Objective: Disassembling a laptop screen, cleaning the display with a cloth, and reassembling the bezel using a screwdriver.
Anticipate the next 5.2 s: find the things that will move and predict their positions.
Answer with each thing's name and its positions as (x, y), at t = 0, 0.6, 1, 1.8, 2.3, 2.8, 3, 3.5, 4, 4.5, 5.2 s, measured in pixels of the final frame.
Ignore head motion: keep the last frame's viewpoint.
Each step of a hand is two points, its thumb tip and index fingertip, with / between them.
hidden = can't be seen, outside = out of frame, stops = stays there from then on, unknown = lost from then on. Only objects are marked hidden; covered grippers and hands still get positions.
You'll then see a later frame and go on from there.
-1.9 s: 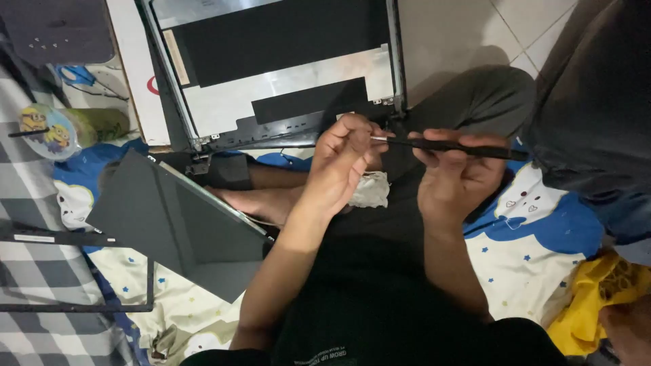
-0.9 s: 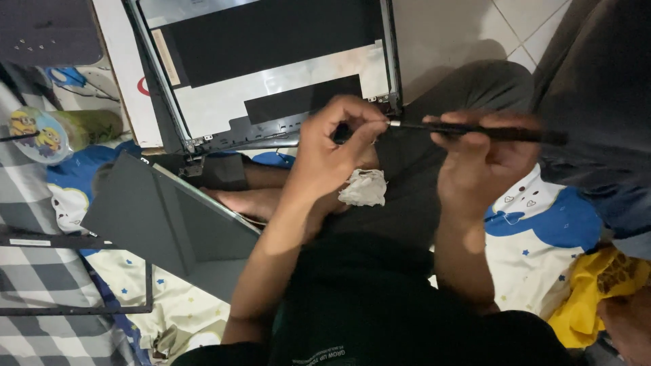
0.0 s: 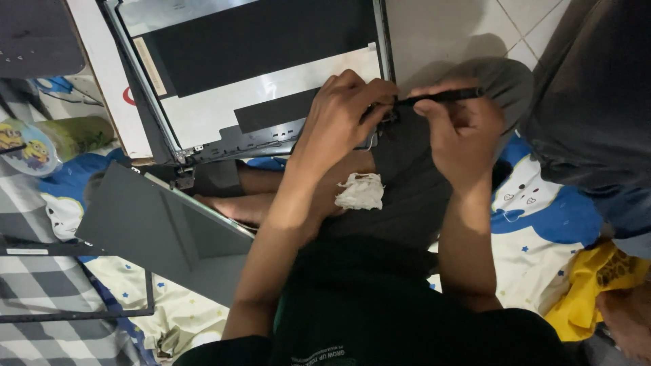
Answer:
black precision screwdriver: (437, 98) (430, 96) (421, 93) hidden hidden hidden hidden (415, 101) (405, 118) (414, 105) (427, 87)
laptop lid with silver foil lining: (259, 61) (259, 61) (259, 61) (259, 61) (259, 61) (259, 61) (259, 61) (259, 61) (269, 47) stops
left hand: (391, 104)/(391, 97) (394, 102)/(395, 95) (384, 90)/(399, 71) (425, 110)/(436, 95) (420, 113)/(436, 98) (412, 112)/(435, 99) (419, 113)/(436, 100) (398, 62)/(418, 45) outside (445, 85)/(456, 60) (385, 85)/(408, 48)
right hand: (421, 94)/(425, 95) (414, 92)/(416, 97) (404, 101)/(407, 94) (417, 104)/(414, 90) (413, 109)/(414, 95) (420, 112)/(411, 101) (420, 105)/(420, 111) (409, 107)/(405, 94) (400, 120)/(397, 106) (411, 101)/(417, 88) (420, 88)/(420, 81)

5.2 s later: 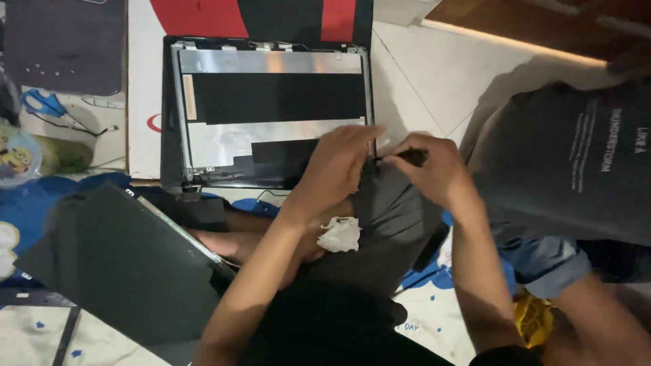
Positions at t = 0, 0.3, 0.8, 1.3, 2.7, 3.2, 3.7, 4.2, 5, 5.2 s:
black precision screwdriver: (399, 157) (397, 152) (392, 150) (386, 150) (456, 168) (455, 155) (467, 163) (371, 178) (423, 165) (453, 144)
black laptop display panel: (124, 272) (124, 272) (124, 272) (124, 272) (181, 254) (191, 258) (85, 302) (293, 229) (313, 183) (331, 159)
left hand: (370, 152)/(389, 128) (362, 174)/(373, 148) (354, 182)/(367, 150) (355, 173)/(365, 152) (112, 292)/(152, 290) (118, 283)/(142, 272) outside/(6, 336) (225, 185)/(242, 194) (127, 176)/(139, 156) (170, 196)/(198, 210)
right hand: (394, 156)/(393, 152) (408, 155)/(408, 151) (397, 151)/(401, 150) (395, 145)/(403, 152) (463, 166)/(453, 168) (455, 160)/(452, 164) (456, 163)/(460, 167) (370, 190)/(343, 198) (415, 177)/(404, 165) (444, 159)/(427, 146)

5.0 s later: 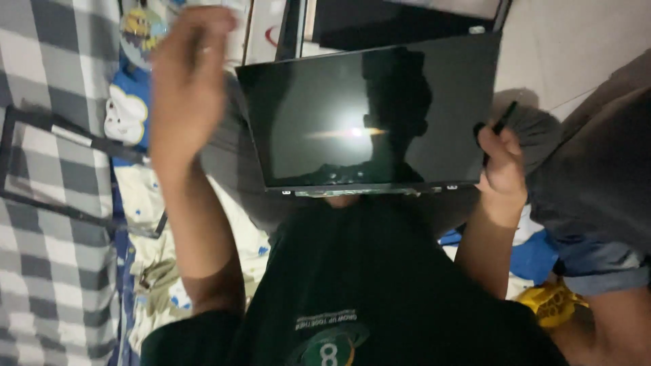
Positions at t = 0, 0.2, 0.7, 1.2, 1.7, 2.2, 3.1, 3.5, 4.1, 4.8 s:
black precision screwdriver: (498, 126) (545, 110) (555, 83) (511, 92) (502, 77) (495, 73) (508, 81) (507, 81) (491, 70) (493, 77)
black laptop display panel: (371, 117) (400, 96) (422, 29) (398, 42) (392, 43) (384, 45) (383, 43) (384, 41) (377, 40) (377, 44)
laptop lid with silver foil lining: (402, 18) (402, 18) (402, 18) (402, 18) (402, 18) (402, 18) (381, 41) (383, 39) (377, 38) (372, 46)
left hand: (224, 35)/(235, 20) (243, 82)/(262, 107) (248, 50)/(321, 105) (281, 62)/(278, 55) (278, 78)/(287, 64) (266, 99)/(278, 70) (268, 105)/(282, 73) (267, 109)/(289, 75) (267, 112)/(278, 74) (275, 116)/(275, 84)
right hand: (485, 137)/(477, 122) (527, 124)/(513, 106) (546, 91)/(523, 66) (507, 87)/(492, 92) (495, 75)/(478, 72) (486, 74)/(477, 69) (482, 72)/(485, 58) (481, 74)/(484, 59) (477, 68)/(476, 54) (475, 78)/(471, 61)

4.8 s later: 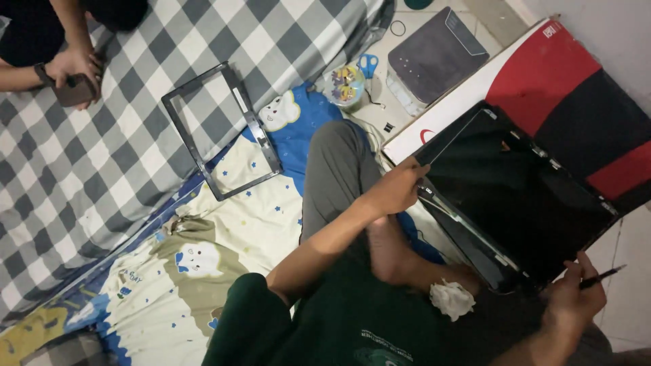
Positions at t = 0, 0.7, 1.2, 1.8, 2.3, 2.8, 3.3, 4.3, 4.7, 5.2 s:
black precision screwdriver: (592, 281) (590, 292) (587, 291) (588, 290) (590, 293) (590, 292) (535, 260) (437, 203) (435, 210) (435, 208)
left hand: (412, 188)/(427, 169) (413, 186)/(430, 170) (419, 184)/(437, 166) (434, 173)/(441, 163) (422, 166)/(421, 173) (413, 164)/(410, 169) (410, 184)/(412, 179) (420, 187)/(429, 181) (429, 190)/(429, 184) (427, 188)/(426, 185)
right hand: (576, 270)/(578, 255) (570, 283)/(571, 267) (569, 280)/(574, 264) (576, 278)/(574, 265) (575, 281)/(575, 268) (580, 281)/(582, 268) (456, 216)/(455, 207) (427, 204)/(435, 186) (429, 207)/(434, 192) (430, 204)/(433, 192)

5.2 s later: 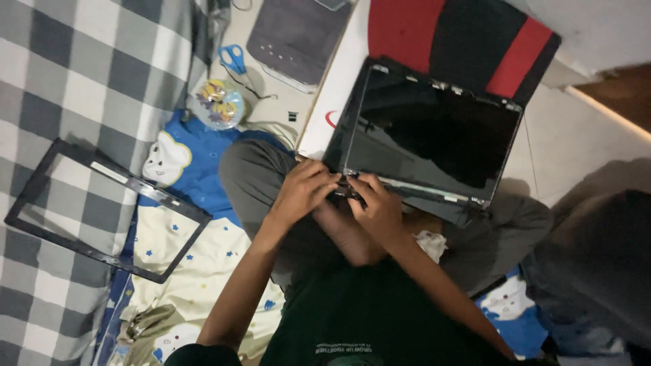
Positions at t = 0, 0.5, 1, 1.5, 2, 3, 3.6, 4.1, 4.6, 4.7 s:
black precision screwdriver: (356, 195) (353, 193) (353, 193) (347, 189) (355, 188) (457, 296) (408, 279) (367, 265) (281, 181) (291, 181)
crumpled white cleaning cloth: (430, 245) (430, 245) (430, 245) (430, 245) (433, 257) (438, 277) (443, 244) (365, 261) (476, 162) (447, 143)
left hand: (338, 183)/(337, 179) (335, 186)/(334, 176) (337, 186)/(336, 176) (340, 192)/(335, 180) (344, 184)/(336, 174) (440, 290)/(449, 277) (433, 292)/(445, 258) (349, 266)/(361, 271) (297, 177)/(300, 187) (307, 176)/(305, 189)
right hand: (350, 193)/(347, 181) (348, 195)/(347, 178) (348, 192)/(343, 179) (344, 195)/(343, 179) (353, 191)/(348, 181) (449, 296)/(447, 281) (449, 235)/(446, 228) (368, 264)/(366, 247) (478, 175)/(479, 155) (452, 160)/(452, 145)

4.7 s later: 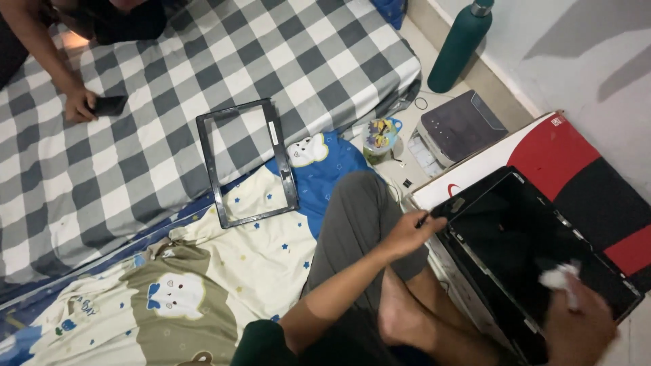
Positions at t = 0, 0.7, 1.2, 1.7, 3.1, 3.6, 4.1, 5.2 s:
black precision screwdriver: (422, 221) (425, 221) (440, 233) (430, 232) (432, 231) stops
crumpled white cleaning cloth: (560, 281) (503, 239) (536, 255) (519, 250) (584, 291) (524, 259) (565, 256) (490, 247)
left hand: (441, 224)/(428, 235) (449, 234)/(435, 223) (451, 241)/(460, 222) (443, 237)/(453, 223) (439, 235)/(452, 227) (444, 233)/(456, 220) stops
right hand: (562, 296)/(569, 281) (502, 249)/(506, 245) (538, 265)/(540, 257) (520, 259)/(525, 245) (585, 294)/(602, 298) (534, 268)/(535, 253) (572, 267)/(575, 262) (501, 255)/(496, 246)

